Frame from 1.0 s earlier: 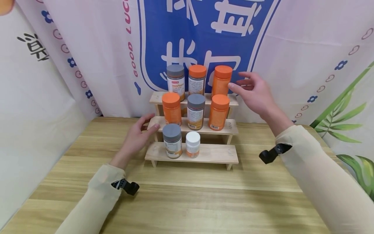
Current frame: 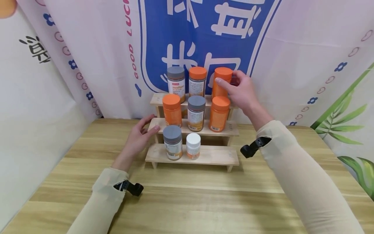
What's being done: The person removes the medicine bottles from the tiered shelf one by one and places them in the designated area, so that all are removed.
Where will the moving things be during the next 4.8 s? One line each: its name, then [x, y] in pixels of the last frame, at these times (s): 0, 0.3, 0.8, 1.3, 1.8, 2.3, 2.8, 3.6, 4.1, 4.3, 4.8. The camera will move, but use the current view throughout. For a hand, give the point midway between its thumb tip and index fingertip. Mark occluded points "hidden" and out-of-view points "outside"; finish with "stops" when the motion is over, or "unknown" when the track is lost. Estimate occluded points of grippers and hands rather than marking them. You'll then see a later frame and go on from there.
orange bottle with orange cap: [221, 83] [221, 82] [221, 83] [226, 84] [234, 86] [244, 88] [252, 90] [255, 105] [254, 115] [255, 117] [254, 124]
right hand: [216, 76] [216, 77] [215, 77] [220, 77] [227, 78] [238, 79] [248, 80] [250, 95] [249, 105] [249, 108] [250, 115]

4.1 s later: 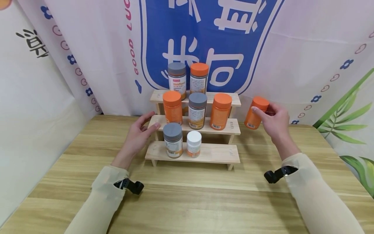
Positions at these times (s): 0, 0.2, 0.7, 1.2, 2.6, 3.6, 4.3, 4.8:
orange bottle with orange cap: [257, 113] [257, 115] [256, 123] [255, 126] [256, 127] stops
right hand: [252, 103] [252, 106] [252, 114] [251, 117] [253, 116] [244, 99] [234, 94] [222, 93]

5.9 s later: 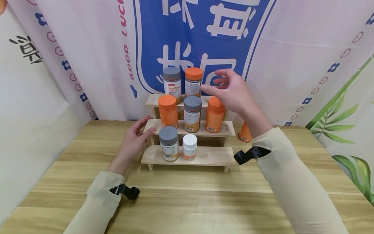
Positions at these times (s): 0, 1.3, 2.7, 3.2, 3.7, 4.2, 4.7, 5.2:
white-labeled bottle with orange cap: [193, 83] [193, 83] [194, 83] [201, 82] [217, 80] [229, 84] [237, 87] [245, 89]
right hand: [204, 80] [194, 81] [187, 78] [196, 73] [211, 70] [223, 73] [232, 76] [241, 78]

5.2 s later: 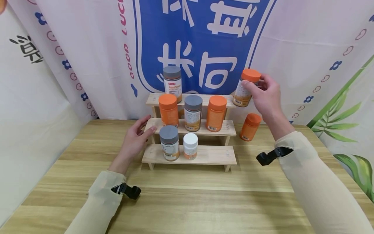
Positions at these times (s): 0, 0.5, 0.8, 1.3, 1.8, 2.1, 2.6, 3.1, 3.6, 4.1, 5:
white-labeled bottle with orange cap: [246, 88] [253, 96] [258, 100] [268, 105] [276, 111] [271, 118] [263, 127] [262, 128] stops
right hand: [242, 77] [249, 86] [253, 90] [266, 94] [273, 101] [268, 109] [260, 118] [260, 121] [265, 120] [272, 113] [241, 105]

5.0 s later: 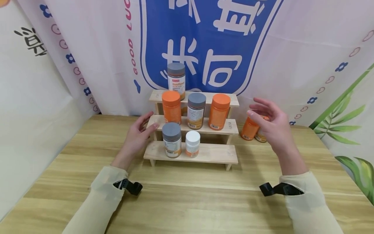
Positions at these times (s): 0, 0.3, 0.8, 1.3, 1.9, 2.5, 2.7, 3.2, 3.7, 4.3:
right hand: [245, 104] [237, 92] [222, 80] [205, 78] [186, 73] [177, 74] [177, 75] [175, 74] [173, 73] [172, 73]

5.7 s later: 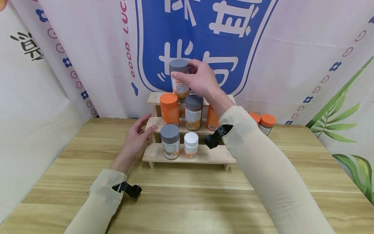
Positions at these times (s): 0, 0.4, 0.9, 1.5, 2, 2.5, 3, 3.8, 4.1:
white-labeled bottle with gray cap: [180, 79] [188, 73] [204, 68] [227, 66] [243, 66] [258, 69] [265, 74] [280, 86] [283, 92]
right hand: [173, 70] [181, 63] [197, 57] [221, 54] [237, 53] [251, 56] [260, 61] [276, 74] [278, 80]

